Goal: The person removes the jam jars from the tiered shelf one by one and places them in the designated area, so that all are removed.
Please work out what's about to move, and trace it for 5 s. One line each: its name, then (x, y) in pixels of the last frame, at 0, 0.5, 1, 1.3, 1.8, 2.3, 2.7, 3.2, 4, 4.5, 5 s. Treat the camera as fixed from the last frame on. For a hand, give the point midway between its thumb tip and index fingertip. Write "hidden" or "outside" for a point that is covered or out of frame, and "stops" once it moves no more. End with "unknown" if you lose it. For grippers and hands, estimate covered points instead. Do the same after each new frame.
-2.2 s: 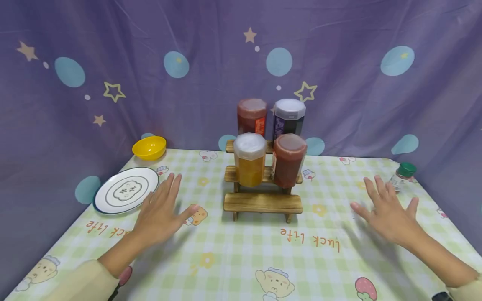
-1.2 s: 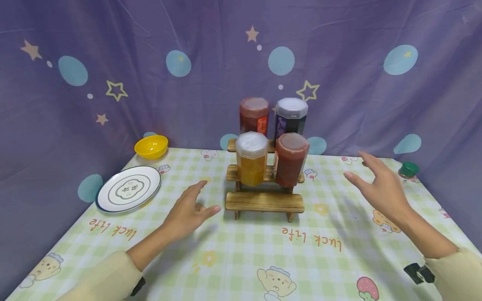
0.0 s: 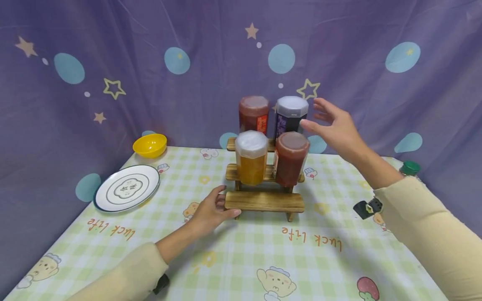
dark purple jam jar with white lid: (291, 116) (291, 116) (292, 116) (292, 115) (316, 111) (335, 120) (344, 133) (342, 151) (330, 173) stops
right hand: (302, 110) (283, 105) (283, 105) (284, 104) (307, 98) (328, 106) (337, 120) (339, 138) (324, 162) stops

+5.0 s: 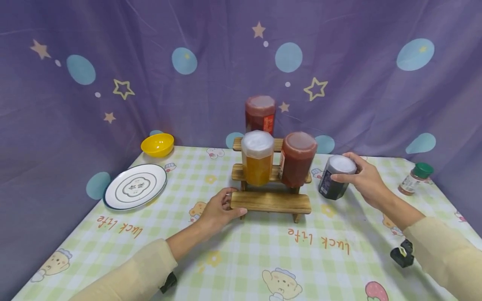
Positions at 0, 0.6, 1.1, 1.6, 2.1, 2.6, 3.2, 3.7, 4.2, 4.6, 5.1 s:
red jam jar with orange label: (261, 115) (261, 115) (261, 115) (261, 115) (261, 115) (261, 115) (260, 116) (264, 111) (294, 100) (325, 95) (361, 107)
right hand: (330, 165) (338, 126) (311, 112) (288, 109) (273, 104) (256, 103) (249, 108) (253, 99) (283, 87) (317, 81) (358, 91)

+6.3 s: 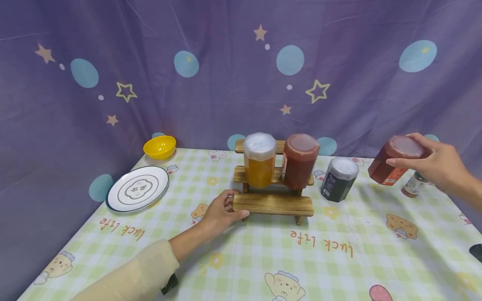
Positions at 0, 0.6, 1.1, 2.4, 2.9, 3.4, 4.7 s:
red jam jar with orange label: (395, 161) (382, 177) (379, 181) (384, 174) stops
right hand: (392, 147) (376, 167) (376, 169) (357, 144) (323, 147) (297, 143) (293, 145)

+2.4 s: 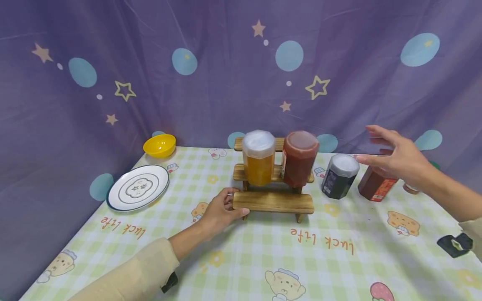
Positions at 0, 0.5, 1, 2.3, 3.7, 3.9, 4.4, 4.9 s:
red jam jar with white label: (299, 159) (299, 159) (299, 159) (305, 153) (358, 193) (356, 200) (352, 206) (351, 209)
right hand: (357, 141) (322, 145) (296, 141) (292, 142) (353, 178) (352, 185) (348, 192) (344, 196)

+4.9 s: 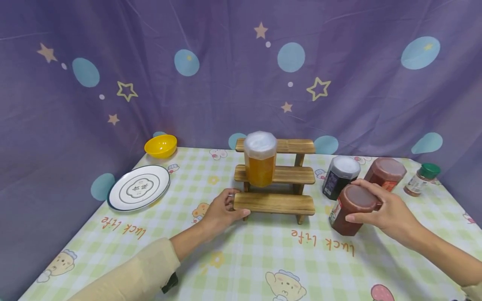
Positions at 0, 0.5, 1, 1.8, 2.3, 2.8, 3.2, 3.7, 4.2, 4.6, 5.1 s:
yellow jam jar with white lid: (261, 159) (261, 159) (261, 159) (261, 159) (261, 159) (260, 159) (260, 159) (279, 158) (321, 159) (354, 157) (397, 161)
right hand: (345, 198) (347, 198) (347, 189) (303, 161) (265, 146) (248, 147) (247, 149) (268, 148) (311, 147) (346, 147) (389, 147)

